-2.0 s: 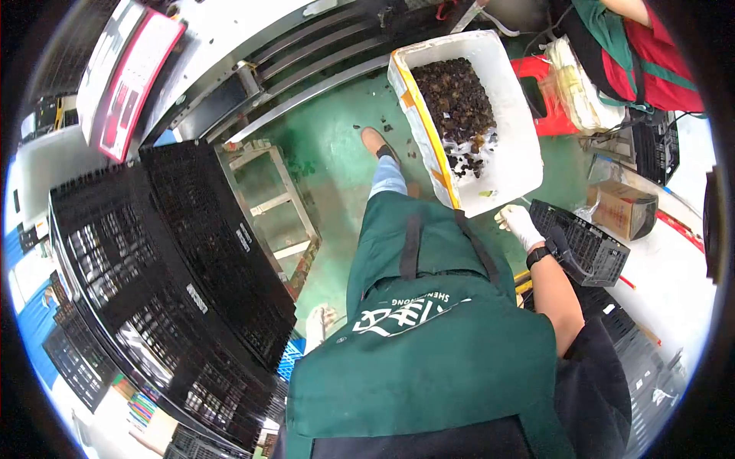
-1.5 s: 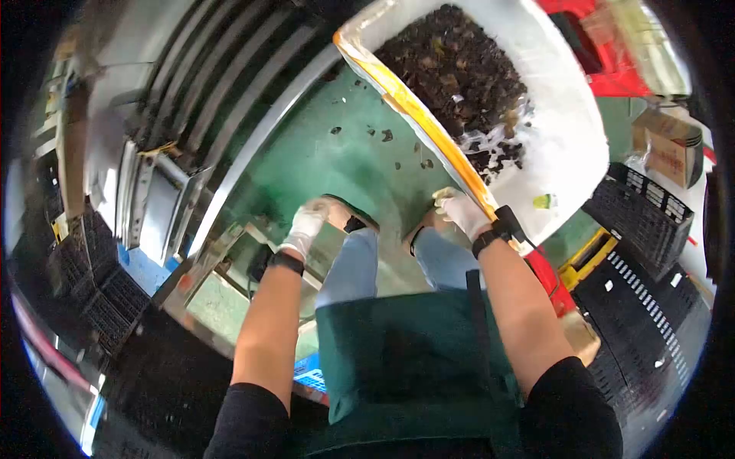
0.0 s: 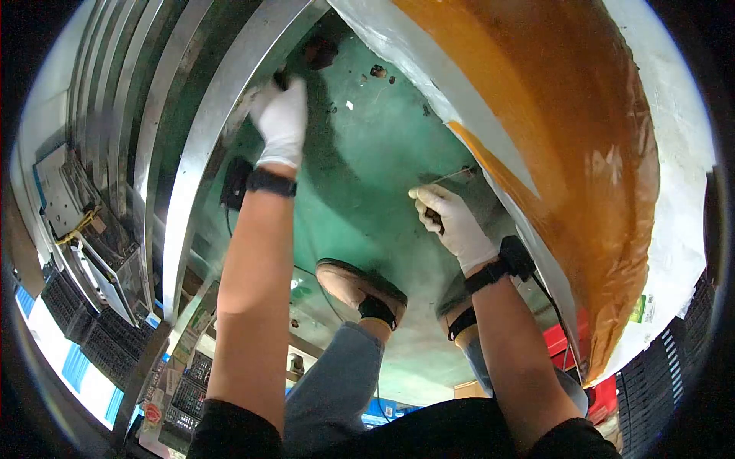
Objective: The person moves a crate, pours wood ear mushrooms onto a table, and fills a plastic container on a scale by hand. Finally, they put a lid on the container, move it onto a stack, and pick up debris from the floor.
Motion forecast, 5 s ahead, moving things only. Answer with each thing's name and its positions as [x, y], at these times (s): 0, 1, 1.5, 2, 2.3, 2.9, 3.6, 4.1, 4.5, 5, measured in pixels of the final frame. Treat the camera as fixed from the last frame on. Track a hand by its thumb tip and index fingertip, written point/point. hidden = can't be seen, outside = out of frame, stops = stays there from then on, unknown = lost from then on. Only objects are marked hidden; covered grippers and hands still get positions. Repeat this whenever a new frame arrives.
red plastic stool with taped cushion: [571, 365] [571, 365] [571, 365] [571, 365] [571, 365] [571, 365] [571, 365] [571, 365] [571, 365] [554, 355]

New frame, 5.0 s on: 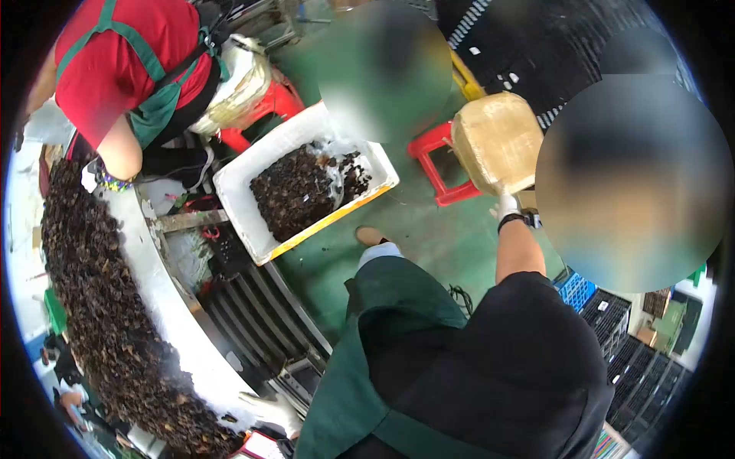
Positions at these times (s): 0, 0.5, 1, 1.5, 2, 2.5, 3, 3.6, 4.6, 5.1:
red plastic stool with taped cushion: [485, 147] [490, 153] [477, 196] hidden hidden hidden hidden hidden hidden hidden
left hand: [268, 398]/[240, 395] [269, 395]/[238, 395] [266, 403]/[239, 399] [243, 402]/[230, 401] [186, 402]/[168, 403] [214, 408]/[211, 412] [210, 422]/[203, 428] outside outside outside
right hand: [500, 181]/[498, 187] [507, 179]/[500, 182] [451, 217]/[448, 217] [176, 272]/[167, 263] [186, 390]/[175, 399] [187, 398]/[182, 407] [207, 406]/[203, 414] [196, 399]/[193, 412] stops

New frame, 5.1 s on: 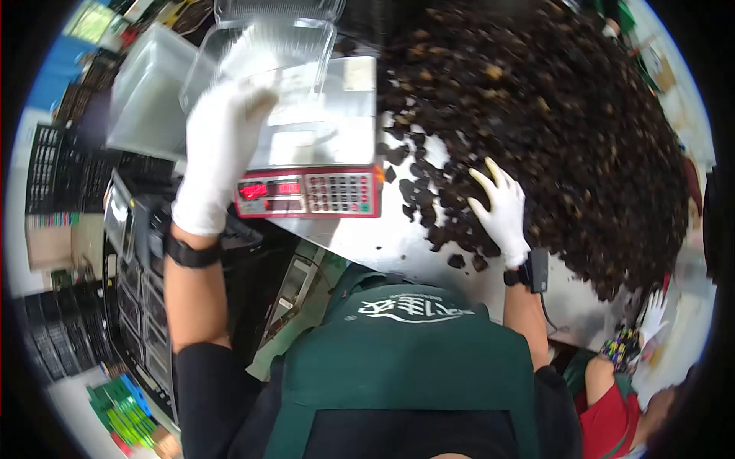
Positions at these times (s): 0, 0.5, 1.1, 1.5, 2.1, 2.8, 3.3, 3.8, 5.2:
clear plastic clamshell container: [266, 63] [292, 98] [298, 102] stops
wood ear mushroom bits: hidden hidden hidden [516, 192] [522, 273] [517, 295] [513, 308] hidden hidden
left hand: [259, 101]/[262, 93] [246, 143]/[222, 141] [227, 150]/[225, 150] [303, 156]/[293, 129] [430, 167]/[432, 158] [437, 215]/[443, 200] [507, 306]/[540, 295] [508, 223]/[520, 217] [448, 241]/[457, 211]
right hand: [475, 202]/[476, 172] [506, 219]/[516, 190] [412, 120]/[407, 115] [521, 187]/[514, 176] [530, 259]/[517, 256] [496, 170]/[487, 161] [530, 288]/[516, 276] [539, 351]/[536, 343] [504, 226]/[524, 196]

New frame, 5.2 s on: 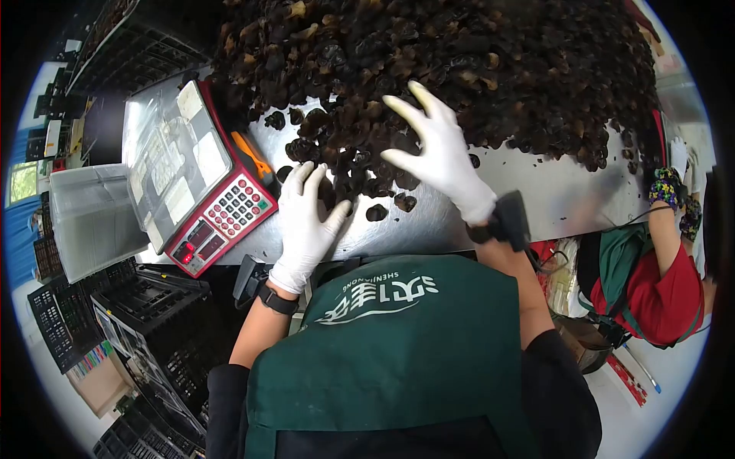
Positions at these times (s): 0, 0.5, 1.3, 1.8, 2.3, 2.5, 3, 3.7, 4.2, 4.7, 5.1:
handful of wood ear mushrooms: [335, 184] [333, 168] [300, 156] [136, 226] [123, 200] [155, 178] hidden hidden hidden hidden hidden
handful of wood ear mushrooms: hidden [376, 146] [414, 147] [264, 130] [150, 134] [136, 153] [151, 189] hidden hidden hidden hidden
few wood ear mushroom pieces: hidden hidden hidden hidden hidden hidden hidden hidden [334, 167] [205, 136] [143, 181]
left hand: [343, 202]/[326, 168] [342, 183]/[324, 151] [289, 143]/[287, 128] [132, 224]/[125, 208] [130, 192]/[115, 192] [165, 185]/[137, 177] [164, 197]/[125, 190] [164, 188]/[139, 170] [234, 242]/[219, 216] [194, 252]/[175, 235] [175, 226]/[163, 215]
right hand: [392, 152]/[392, 106] [376, 156]/[369, 129] [389, 114]/[385, 111] [248, 99]/[238, 108] [139, 116]/[133, 130] [119, 139]/[120, 145] [142, 192]/[136, 173] [431, 203]/[444, 155] [346, 180]/[328, 166] [204, 143]/[194, 137] [147, 195]/[131, 174]

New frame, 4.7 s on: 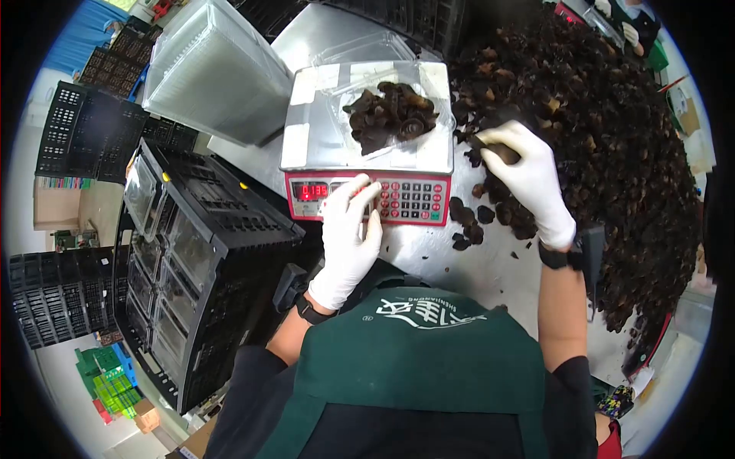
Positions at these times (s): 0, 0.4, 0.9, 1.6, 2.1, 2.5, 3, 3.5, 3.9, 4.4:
clear plastic clamshell container: [382, 109] [382, 109] [382, 109] [382, 109] [382, 109] [382, 109] [382, 109] [382, 109] [393, 112] [397, 117]
few wood ear mushroom pieces: [496, 153] [371, 105] hidden hidden hidden hidden hidden hidden hidden hidden
small bunch of wood ear mushrooms: hidden hidden hidden [523, 170] [520, 181] [485, 131] [496, 154] [504, 175] hidden hidden
left hand: [370, 213]/[375, 185] [361, 171]/[363, 153] [322, 169]/[301, 130] [268, 53]/[260, 36] [320, 70]/[305, 70] [383, 76]/[375, 57] [390, 85]/[388, 71] [279, 55]/[263, 47] [324, 79]/[305, 63] [357, 164]/[340, 131]
right hand: [489, 154]/[484, 141] [366, 120]/[358, 83] [406, 78]/[405, 78] [533, 139]/[513, 142] [518, 155]/[511, 151] [482, 120]/[473, 106] [482, 123]/[471, 119] [493, 144]/[485, 142] [475, 124]/[464, 127] [458, 123]/[459, 130]

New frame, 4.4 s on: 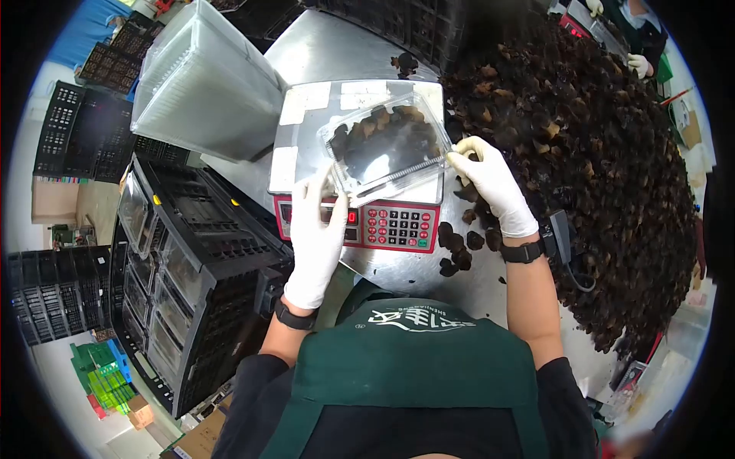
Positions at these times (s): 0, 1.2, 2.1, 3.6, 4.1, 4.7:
clear plastic clamshell container: [385, 147] [172, 311] hidden hidden hidden hidden
clear plastic clamshell container: hidden hidden [166, 12] [371, 139] stops
left hand: [343, 197]/[326, 163] [136, 288]/[146, 276] [147, 56]/[143, 54] [395, 224]/[413, 203] [494, 273]/[491, 266] [463, 318]/[483, 313]
right hand: [449, 154]/[450, 160] [484, 195]/[463, 205] [444, 266]/[453, 236] [498, 246]/[503, 236] [498, 278]/[505, 273] [541, 365]/[555, 357]

